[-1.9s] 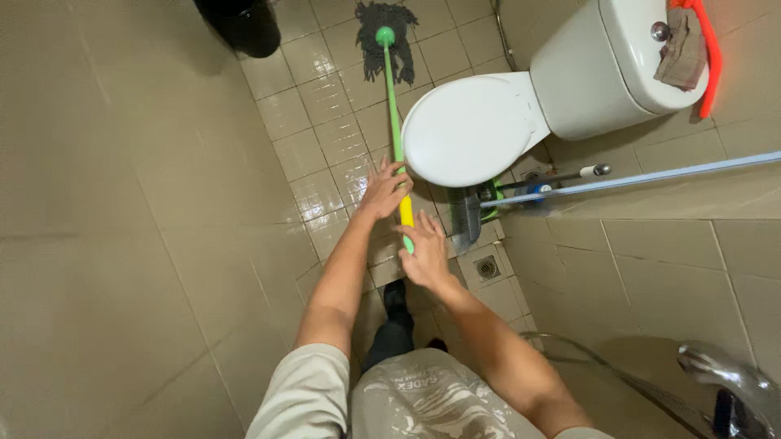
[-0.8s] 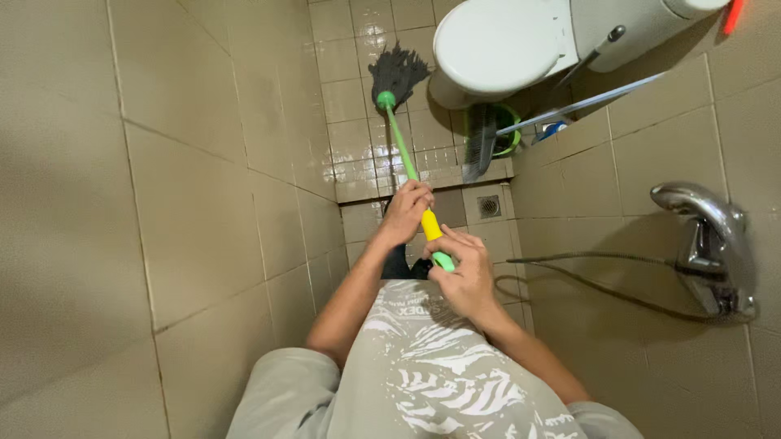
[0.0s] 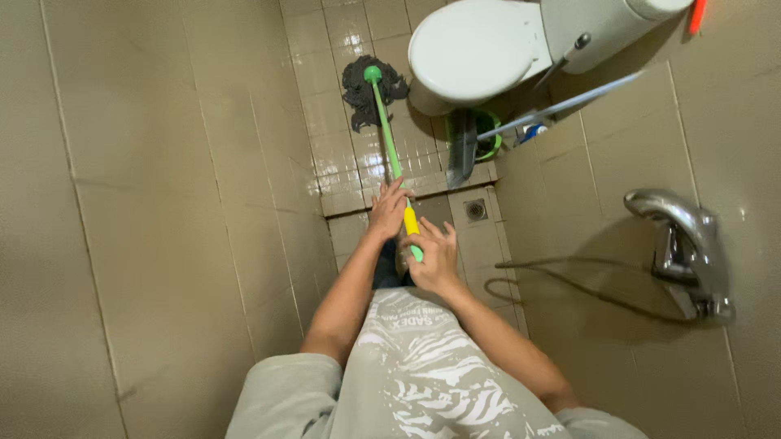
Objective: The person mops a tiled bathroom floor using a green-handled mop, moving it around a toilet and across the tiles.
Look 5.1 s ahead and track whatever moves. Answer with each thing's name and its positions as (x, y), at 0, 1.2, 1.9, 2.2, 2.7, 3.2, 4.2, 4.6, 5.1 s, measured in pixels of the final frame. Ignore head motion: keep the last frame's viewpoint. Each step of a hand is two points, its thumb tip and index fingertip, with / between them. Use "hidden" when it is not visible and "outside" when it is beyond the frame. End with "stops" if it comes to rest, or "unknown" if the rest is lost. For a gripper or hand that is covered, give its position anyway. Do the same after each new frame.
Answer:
green-handled string mop: (392, 152) (361, 9) (362, 114) (363, 175) (348, 216) (340, 178) (308, 49) (307, 30) (317, 61)
left hand: (404, 199)/(411, 195) (376, 73)/(382, 72) (381, 170)/(388, 170) (384, 213)/(394, 213) (380, 248)/(389, 248) (366, 214)/(376, 216) (336, 97)/(345, 96) (336, 91)/(343, 84) (346, 126)/(354, 118)
right hand: (412, 256)/(403, 245) (372, 103)/(368, 88) (391, 229)/(380, 212) (400, 284)/(394, 271) (406, 325)/(399, 310) (390, 277)/(383, 266) (351, 134)/(346, 124) (347, 118)/(342, 108) (363, 161)/(359, 152)

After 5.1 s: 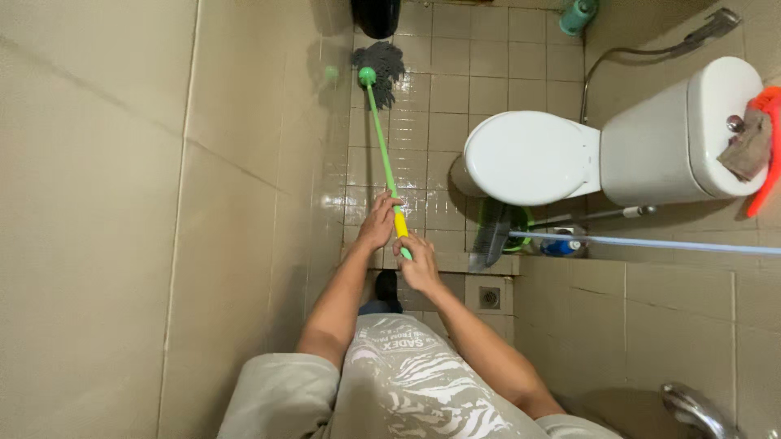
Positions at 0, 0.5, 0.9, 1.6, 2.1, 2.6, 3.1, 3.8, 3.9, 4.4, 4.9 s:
green-handled string mop: (383, 149) (390, 216) (386, 307) (378, 309) (388, 233) (390, 170) (393, 138) (392, 213) (391, 231) (398, 314) (412, 370)
left hand: (390, 210)/(400, 203) (403, 264)/(410, 259) (404, 341)/(413, 338) (391, 339)/(397, 323) (392, 276)/(402, 269) (395, 224)/(402, 216) (398, 190)/(406, 188) (398, 243)/(407, 246) (407, 264)/(410, 258) (413, 339)/(412, 321) (428, 380)/(424, 369)
right hand: (400, 260)/(399, 250) (416, 333)/(414, 322) (412, 432)/(410, 416) (382, 426)/(381, 398) (388, 343)/(388, 316) (394, 270)/(392, 246) (393, 233)/(396, 210) (400, 304)/(410, 297) (395, 320)/(405, 312) (377, 417)/(388, 415) outside

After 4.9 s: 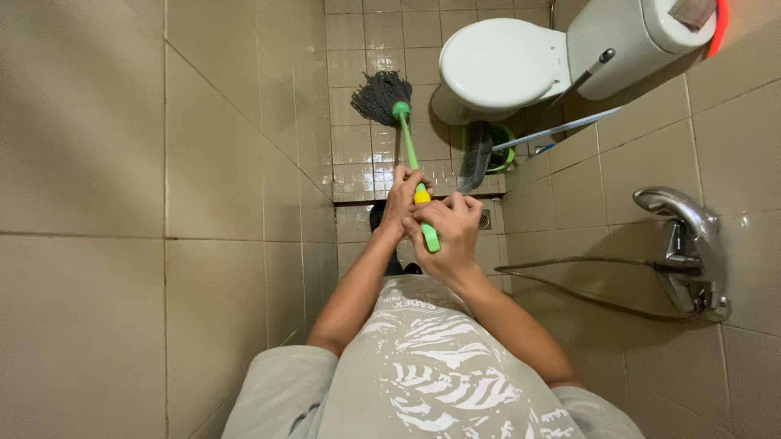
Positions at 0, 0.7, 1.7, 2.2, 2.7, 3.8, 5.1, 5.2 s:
green-handled string mop: (412, 160) (416, 133) (397, 11) (401, 8) (406, 83) (476, 161) (491, 132) (495, 130)
left hand: (430, 197)/(426, 188) (431, 184)/(428, 165) (401, 86)/(410, 63) (410, 86)/(410, 52) (410, 131)/(411, 109) (469, 178)/(471, 162) (477, 154)/(483, 145) (490, 158)/(489, 148)
right hand: (405, 222)/(413, 219) (422, 205)/(420, 194) (405, 85)/(403, 73) (404, 78)/(407, 73) (423, 140)/(423, 136) (568, 152)/(557, 158) (564, 107)/(553, 128) (560, 113)/(551, 127)

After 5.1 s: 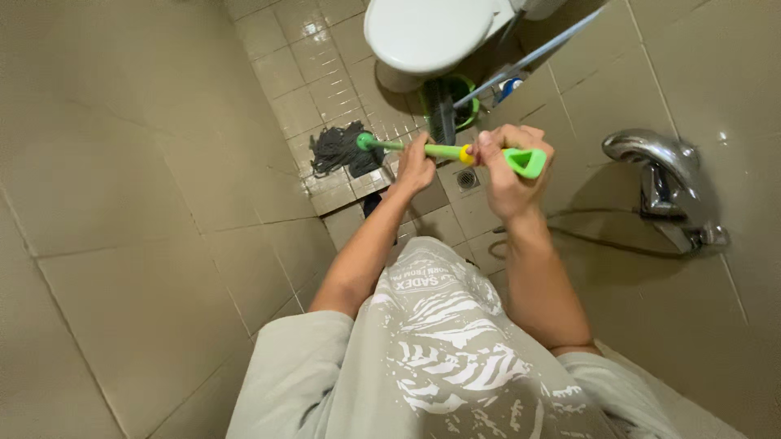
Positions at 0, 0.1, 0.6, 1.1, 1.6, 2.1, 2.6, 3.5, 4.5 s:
green-handled string mop: (427, 149) (432, 145) (454, 148) (402, 161) (337, 162) (310, 166) (321, 232) (288, 164) (262, 89)
left hand: (429, 156)/(431, 145) (444, 155)/(439, 145) (455, 159)/(455, 149) (397, 169)/(396, 163) (348, 169)/(342, 156) (348, 174)/(339, 170) (362, 227)/(354, 230) (328, 182)/(321, 177) (301, 123)/(296, 110)
right hand: (483, 136)/(480, 158) (481, 145)/(477, 158) (496, 145)/(497, 155) (456, 129)/(457, 147) (366, 168)/(370, 174) (346, 225)/(347, 215) (366, 333)/(367, 312) (325, 248)/(319, 242) (292, 157)/(298, 154)

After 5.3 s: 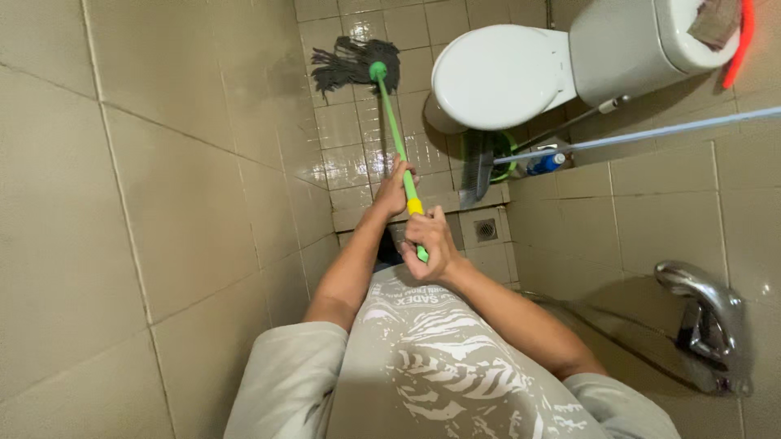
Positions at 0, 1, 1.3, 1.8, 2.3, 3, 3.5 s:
green-handled string mop: (400, 149) (435, 262) (429, 247) (424, 204) (435, 117) outside outside
left hand: (416, 180)/(412, 171) (446, 271)/(442, 259) (444, 274)/(442, 260) (432, 241)/(428, 225) (442, 171)/(435, 160) (440, 59)/(434, 46) (458, 52)/(450, 43)
right hand: (408, 248)/(419, 251) (437, 400)/(460, 407) (431, 348)/(434, 341) (421, 307)/(418, 293) (437, 214)/(433, 198) (429, 71)/(427, 60) (430, 51)/(439, 61)

